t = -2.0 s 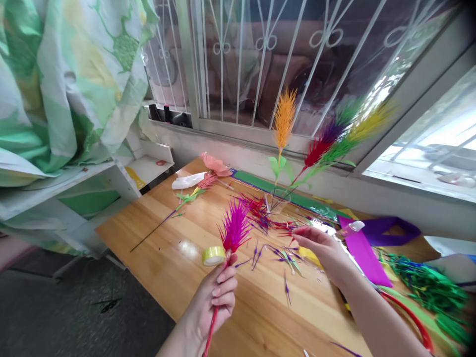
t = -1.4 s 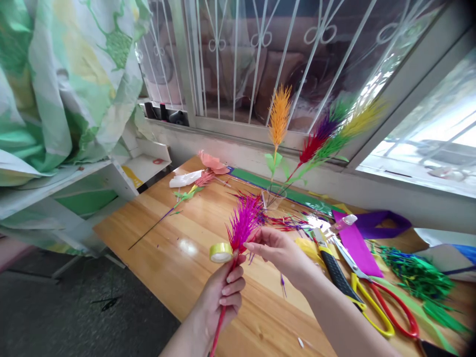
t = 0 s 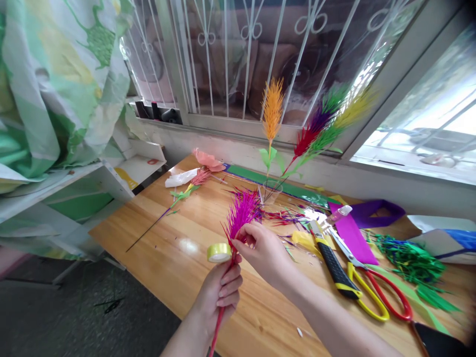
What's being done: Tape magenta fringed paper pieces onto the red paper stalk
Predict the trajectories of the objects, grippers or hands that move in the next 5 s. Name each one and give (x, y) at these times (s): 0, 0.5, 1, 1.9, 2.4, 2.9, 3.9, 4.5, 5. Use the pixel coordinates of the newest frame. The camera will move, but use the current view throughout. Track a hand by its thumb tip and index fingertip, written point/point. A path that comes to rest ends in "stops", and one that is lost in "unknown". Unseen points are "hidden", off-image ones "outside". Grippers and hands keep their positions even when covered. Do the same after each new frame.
red paper stalk with magenta fringed head: (234, 250) (234, 252) (232, 252) (236, 252) (234, 249) (235, 248) (229, 247) (225, 246) (224, 235)
yellowish clear tape roll: (219, 253) (220, 256) (227, 270) (250, 269) (248, 266) (256, 264) (241, 268) (234, 268) (223, 259)
left hand: (232, 256)/(239, 261) (234, 257)/(237, 261) (234, 261)/(234, 272) (230, 257)/(234, 267) (232, 255)/(235, 267) (235, 253)/(241, 256) (228, 249)/(229, 259) (226, 247)/(225, 258) (230, 239)/(237, 252)
right hand: (237, 241)/(239, 246) (244, 239)/(243, 222) (236, 278)/(224, 267) (264, 280)/(259, 268) (264, 277)/(256, 269) (269, 274)/(261, 263) (249, 284)/(247, 273) (243, 284)/(236, 272) unknown

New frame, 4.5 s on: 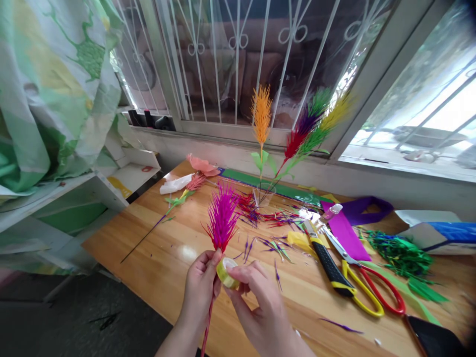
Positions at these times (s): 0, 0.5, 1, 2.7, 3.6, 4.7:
red paper stalk with magenta fringed head: (219, 251) (218, 240) (227, 221) (235, 253) (242, 261) (244, 261)
yellowish clear tape roll: (228, 273) (217, 265) (207, 257) (217, 252) (224, 259) (226, 258)
black smartphone: (435, 339) (435, 339) (435, 339) (437, 346) outside outside
small twisted red paper spike: hidden hidden hidden hidden (278, 221) (288, 265)
left hand: (220, 252)/(219, 264) (224, 244)/(231, 257) (221, 264)/(219, 270) (231, 260)/(235, 260) (237, 269)/(240, 269) (238, 267)/(243, 267)

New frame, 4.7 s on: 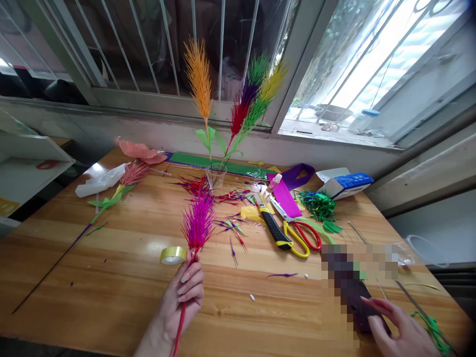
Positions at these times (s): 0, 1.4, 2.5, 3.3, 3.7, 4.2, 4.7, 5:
red paper stalk with magenta fringed head: (195, 252) (186, 247) (180, 250) (188, 251) (193, 250) (192, 252) (192, 252) (188, 249)
yellowish clear tape roll: (173, 256) (164, 250) (157, 256) (166, 255) (170, 254) (170, 257) (170, 256) (165, 253)
left hand: (190, 260)/(193, 259) (182, 255)/(186, 254) (176, 259)/(180, 257) (185, 258)/(188, 257) (188, 259)/(192, 258) (188, 259)/(194, 259) (188, 260)/(193, 260) (185, 257)/(189, 257)
right hand: (374, 310)/(370, 297) (379, 318)/(372, 294) (388, 299)/(379, 278) (383, 311)/(373, 285) (386, 309)/(373, 284) (373, 301)/(359, 277) (373, 304)/(360, 281) (386, 334)/(376, 312)

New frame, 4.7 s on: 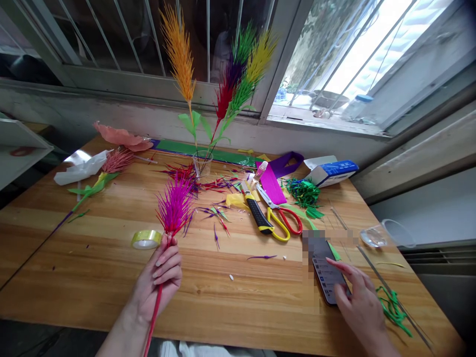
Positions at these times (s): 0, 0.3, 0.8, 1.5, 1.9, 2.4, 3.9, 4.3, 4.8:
red paper stalk with magenta fringed head: (170, 236) (165, 233) (166, 234) (164, 234) (164, 235) (174, 236) (207, 241) stops
yellowish clear tape roll: (147, 239) (141, 236) (142, 238) (140, 238) (140, 237) (150, 239) (188, 243) (189, 246) (196, 251)
small twisted red paper spike: (224, 226) (224, 226) (224, 226) (224, 226) (224, 226) (224, 226) (208, 236) stops
left hand: (166, 243)/(170, 242) (163, 241)/(166, 240) (164, 241)/(165, 241) (160, 242)/(162, 241) (160, 242)/(162, 242) (170, 244)/(172, 244) (204, 245)/(206, 255) (208, 247)/(202, 263) (214, 244)/(205, 267)
right hand: (342, 280)/(333, 260) (350, 305)/(344, 286) (344, 306)/(345, 291) (308, 245)/(331, 233) (308, 246)/(334, 237) (280, 230)/(289, 224) (212, 235)/(213, 239) (212, 233)/(213, 237) (215, 232)/(216, 233)

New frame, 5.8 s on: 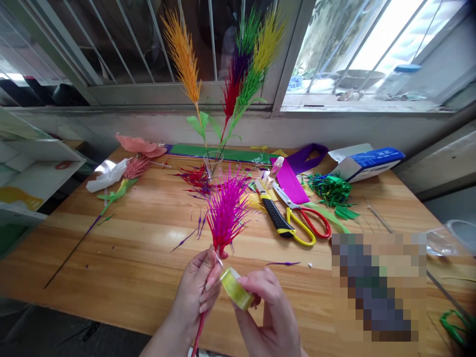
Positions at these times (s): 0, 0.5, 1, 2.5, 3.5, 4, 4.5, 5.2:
red paper stalk with magenta fringed head: (219, 250) (219, 250) (210, 249) (181, 212) (185, 238) (195, 240) (196, 237) (197, 241)
yellowish clear tape roll: (237, 289) (243, 280) (229, 270) (142, 250) (160, 249) (172, 249) (176, 245) (177, 248)
small twisted red paper spike: hidden hidden hidden hidden (224, 187) (206, 235) (196, 235) (197, 236)
left hand: (216, 250)/(222, 260) (214, 252)/(216, 263) (208, 251)/(212, 260) (174, 252)/(181, 244) (182, 247)/(183, 246) (194, 247)/(199, 249) (196, 244)/(203, 248) (195, 247)/(204, 251)
right hand: (242, 300)/(240, 287) (253, 285)/(246, 277) (244, 274)/(227, 271) (155, 255)/(141, 235) (227, 187)/(227, 187) (206, 227)/(213, 218) (199, 232)/(204, 223) (199, 233)/(206, 226)

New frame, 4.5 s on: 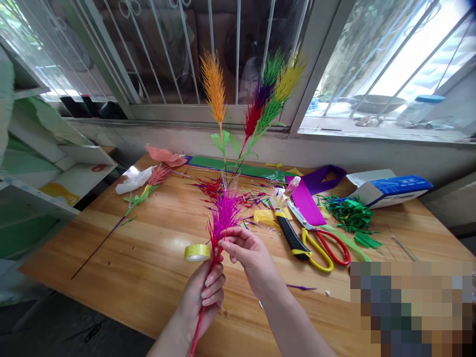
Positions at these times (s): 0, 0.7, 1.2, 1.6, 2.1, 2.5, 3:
red paper stalk with magenta fringed head: (216, 248) (217, 252) (219, 255) (220, 255) (220, 256) (220, 259) hidden
yellowish clear tape roll: (197, 253) (198, 256) (202, 258) (207, 265) (214, 281) (230, 285) hidden
left hand: (215, 254)/(222, 260) (215, 257)/(222, 262) (219, 257)/(222, 271) (222, 256)/(216, 285) (224, 264)/(221, 276) (216, 258)/(225, 267) unknown
right hand: (222, 243)/(225, 235) (222, 244)/(227, 238) (223, 246)/(228, 234) (225, 248)/(227, 235) (219, 296)/(209, 276) (238, 301)/(235, 288) (360, 345)/(366, 328)

